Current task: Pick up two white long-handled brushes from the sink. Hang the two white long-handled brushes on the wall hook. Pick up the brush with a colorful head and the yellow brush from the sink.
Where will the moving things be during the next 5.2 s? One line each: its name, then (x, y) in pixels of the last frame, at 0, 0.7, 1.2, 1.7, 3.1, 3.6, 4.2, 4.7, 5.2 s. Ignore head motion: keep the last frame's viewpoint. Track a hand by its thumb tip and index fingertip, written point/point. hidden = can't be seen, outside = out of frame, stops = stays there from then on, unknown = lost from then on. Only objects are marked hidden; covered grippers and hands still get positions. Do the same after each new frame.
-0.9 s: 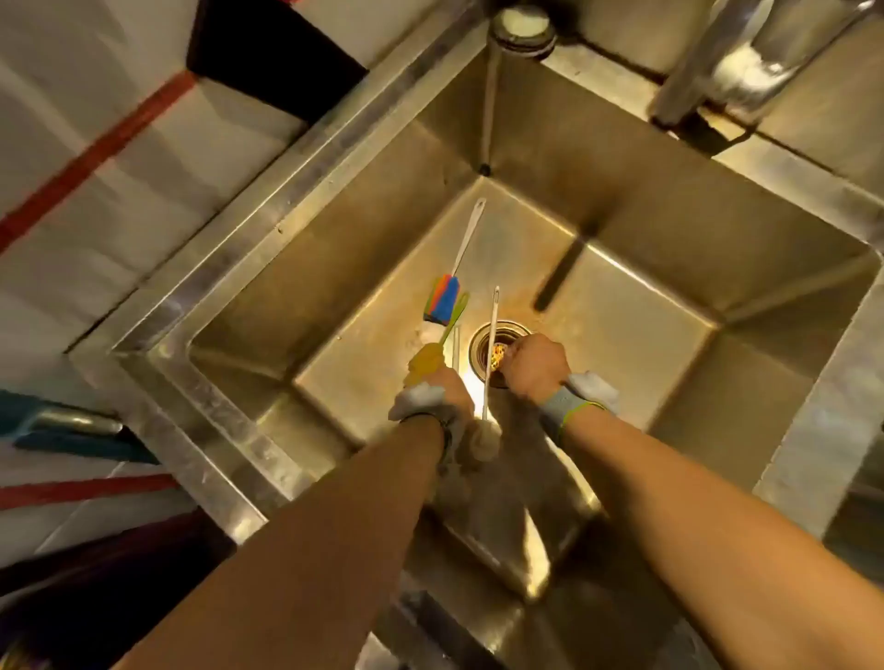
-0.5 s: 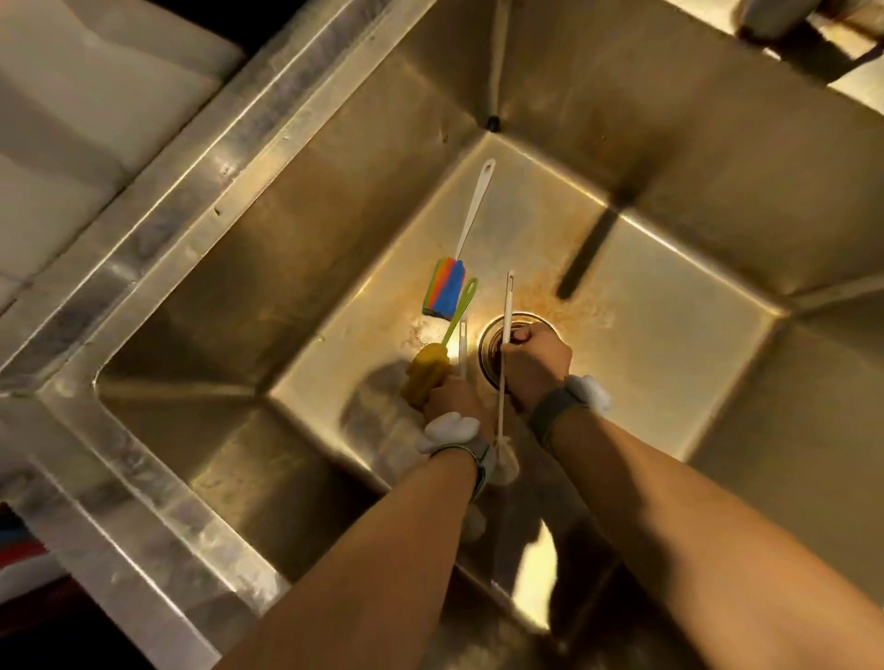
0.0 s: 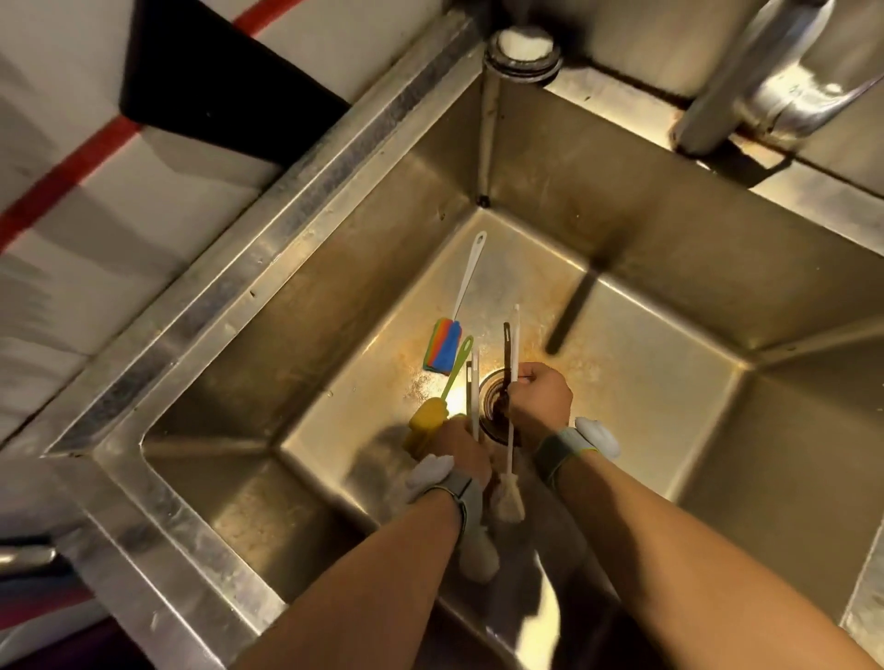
white long-handled brush: (477, 456) outside hidden hidden hidden hidden hidden hidden hidden
white long-handled brush: (512, 412) outside hidden hidden hidden hidden hidden hidden hidden
left hand: (478, 440)/(472, 439) outside unknown
right hand: (522, 386)/(513, 371) outside unknown

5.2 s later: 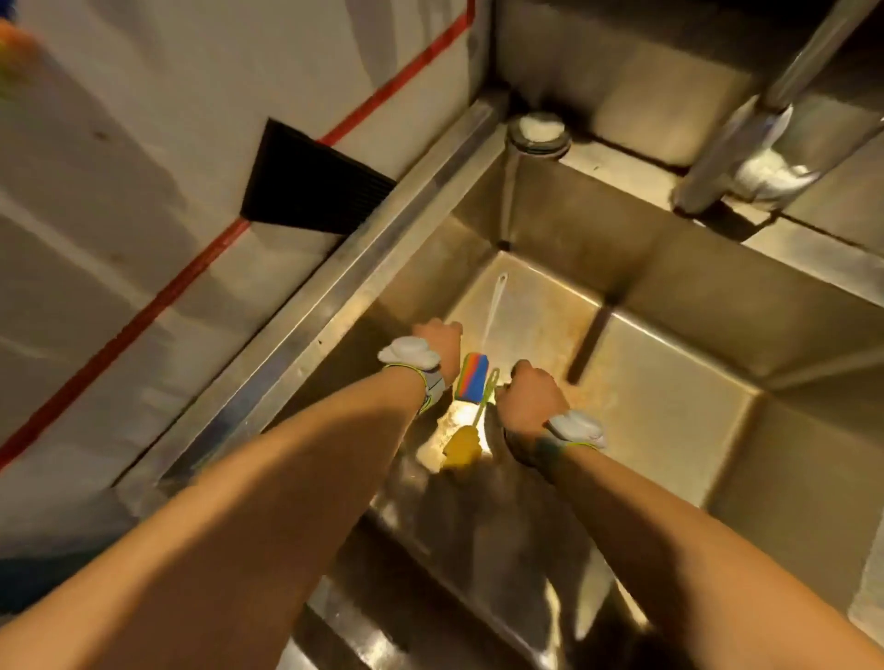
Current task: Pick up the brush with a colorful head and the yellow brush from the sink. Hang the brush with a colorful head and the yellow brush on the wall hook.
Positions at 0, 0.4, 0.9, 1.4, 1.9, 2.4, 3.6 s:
brush with rainbow sponge head: (485, 341) (488, 333) (482, 314) hidden hidden hidden hidden
yellow sponge brush with green handle: (474, 423) (476, 422) (519, 389) (543, 138) hidden hidden hidden
left hand: (457, 358)/(454, 337) (493, 340)/(482, 330) (484, 326)/(486, 311) (449, 157)/(446, 125) unknown
right hand: (506, 383)/(513, 379) (475, 397)/(481, 406) (524, 372)/(520, 366) (550, 94)/(538, 90) unknown

